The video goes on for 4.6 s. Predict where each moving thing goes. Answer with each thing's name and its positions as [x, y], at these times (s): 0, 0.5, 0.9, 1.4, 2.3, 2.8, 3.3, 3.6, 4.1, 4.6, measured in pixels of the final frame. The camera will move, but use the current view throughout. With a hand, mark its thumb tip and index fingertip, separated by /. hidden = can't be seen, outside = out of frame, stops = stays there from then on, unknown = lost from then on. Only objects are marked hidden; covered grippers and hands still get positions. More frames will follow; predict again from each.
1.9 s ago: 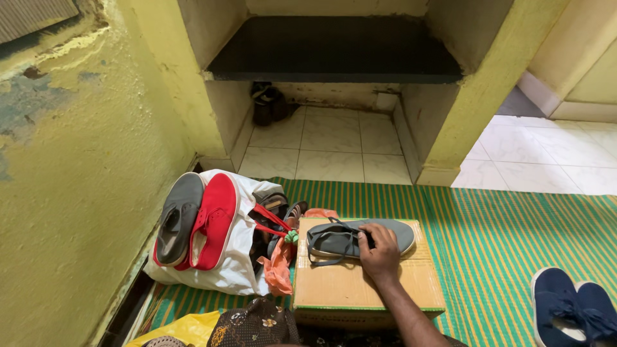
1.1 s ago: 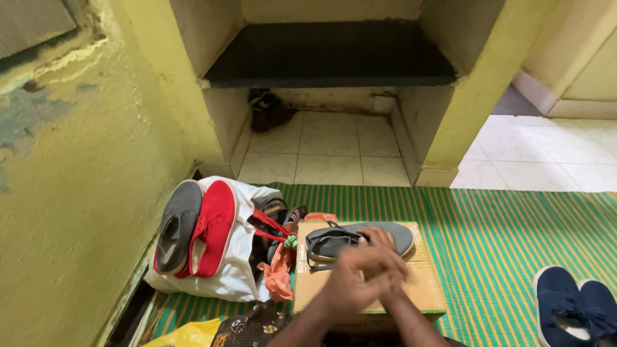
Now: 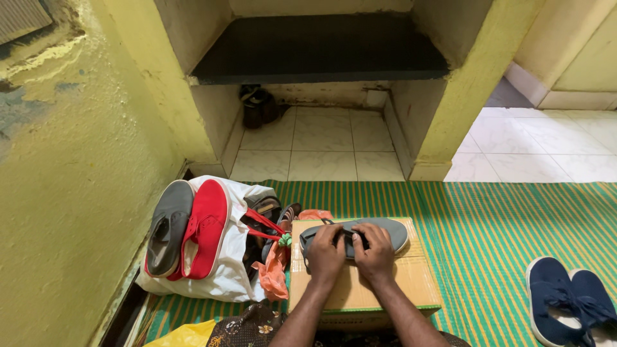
dark grey shoelace: [308, 258] [342, 239] [336, 264] [334, 289] stops
dark grey shoelace: [328, 222] [328, 222] [328, 222] [328, 222] [331, 224] [333, 224] [331, 226] [345, 219] [340, 220] [339, 222]
left hand: [341, 235]/[339, 226] [347, 243]/[341, 238] [333, 285]/[325, 279] [311, 342]/[303, 332] [343, 240]/[335, 234] [346, 245]/[339, 232] [344, 242]/[335, 244] [349, 230]/[341, 222] [346, 226]/[343, 235] [347, 233]/[340, 237]

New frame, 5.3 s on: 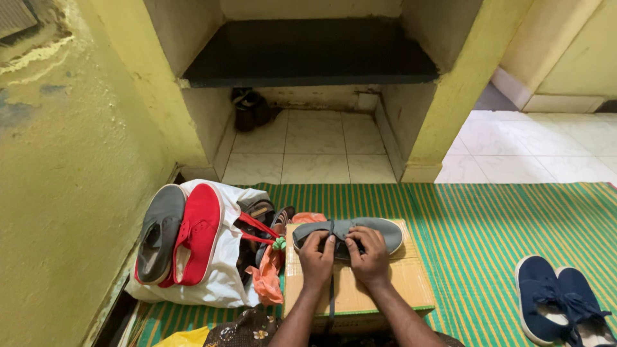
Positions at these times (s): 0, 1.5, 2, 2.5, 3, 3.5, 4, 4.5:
dark grey shoelace: [332, 290] [332, 290] [332, 290] [332, 290] [332, 290] [331, 290] [332, 291] [345, 266]
dark grey shoelace: [332, 227] [332, 234] [328, 239] [299, 288] [321, 304] [325, 230] stops
left hand: [331, 237]/[329, 236] [335, 255]/[329, 238] [328, 261]/[330, 265] [265, 342]/[268, 341] [270, 333]/[285, 326] [331, 250]/[331, 248] [338, 250]/[333, 247] [346, 275]/[340, 278]

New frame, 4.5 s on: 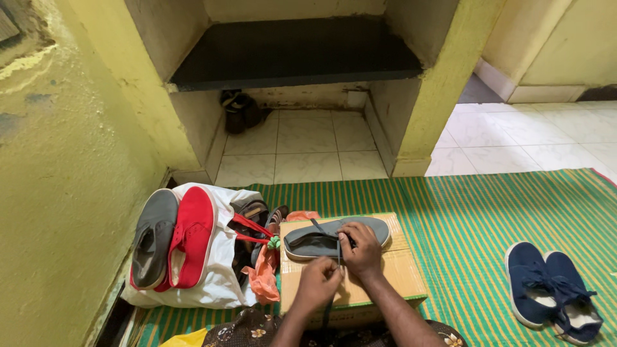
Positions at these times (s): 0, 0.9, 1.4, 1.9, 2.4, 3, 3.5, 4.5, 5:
dark grey shoelace: [339, 262] [340, 286] stops
left hand: [341, 272]/[335, 275] [328, 249]/[319, 237] [327, 246]/[316, 234] [334, 239]/[330, 237] [327, 230]/[330, 238] [336, 239]/[333, 244] stops

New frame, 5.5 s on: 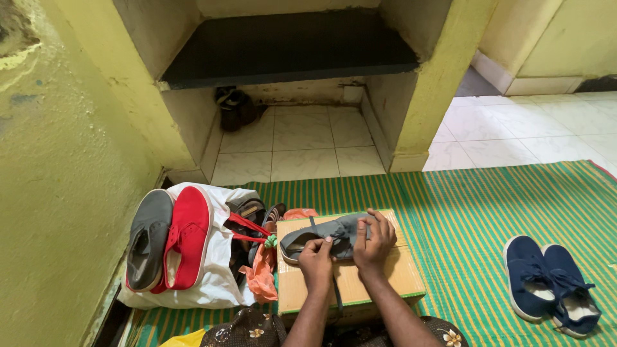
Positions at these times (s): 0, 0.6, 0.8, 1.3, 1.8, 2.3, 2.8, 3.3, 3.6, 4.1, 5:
dark grey shoelace: [314, 226] [315, 228] [316, 229] [314, 227] [310, 231] [352, 230] [362, 227] [382, 220] [382, 221] [422, 284] hidden
left hand: [329, 239]/[330, 245] [331, 241]/[330, 247] [331, 242]/[330, 248] [331, 242]/[330, 248] [332, 243]/[331, 248] [332, 244]/[330, 249] [331, 244]/[330, 250] [331, 244]/[329, 250] [331, 245]/[329, 250] [328, 252]/[329, 242] [330, 246]/[330, 243]
right hand: [358, 224]/[360, 218] [342, 234]/[343, 230] [360, 224]/[359, 223] [337, 239]/[337, 234] [344, 237]/[343, 231] [353, 232]/[354, 224] [362, 226]/[362, 223] [378, 224]/[375, 225] [357, 232]/[357, 230] [459, 287]/[451, 286] [346, 249]/[342, 240]

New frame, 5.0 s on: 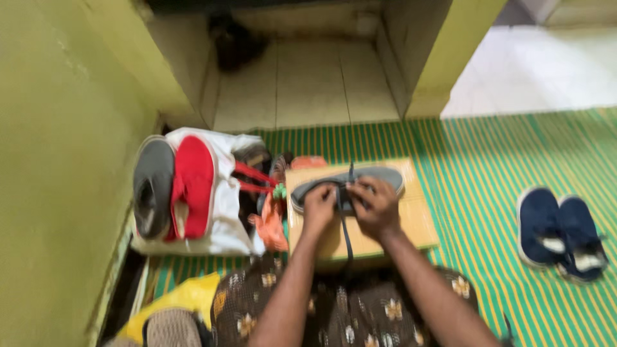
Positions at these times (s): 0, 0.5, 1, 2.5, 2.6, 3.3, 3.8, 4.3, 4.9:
dark grey shoelace: [346, 231] [345, 231] [338, 231] [337, 233] [336, 233] [338, 221] [338, 211] [339, 212] [336, 205]
right hand: [353, 198]/[350, 189] [352, 198]/[349, 190] [349, 196]/[352, 189] [358, 193]/[363, 184] [347, 200]/[353, 189] [364, 185]/[369, 181] [367, 183]/[370, 183] [354, 193]/[357, 192] [356, 192]/[356, 191]

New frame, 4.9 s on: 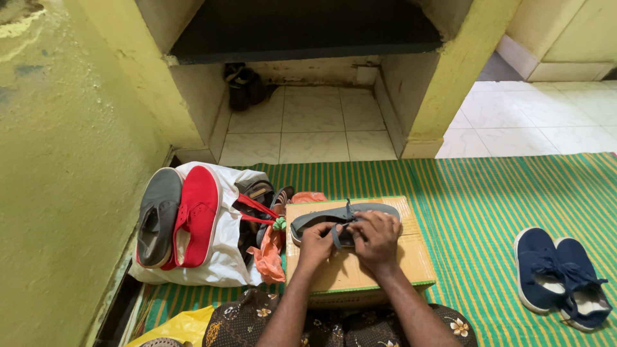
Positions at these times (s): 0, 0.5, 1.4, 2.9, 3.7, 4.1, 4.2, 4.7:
dark grey shoelace: [336, 237] [347, 228] [348, 225] [354, 268] [359, 269] stops
left hand: [340, 227]/[343, 229] [342, 228]/[342, 232] [340, 227]/[340, 229] [339, 240]/[342, 232] stops

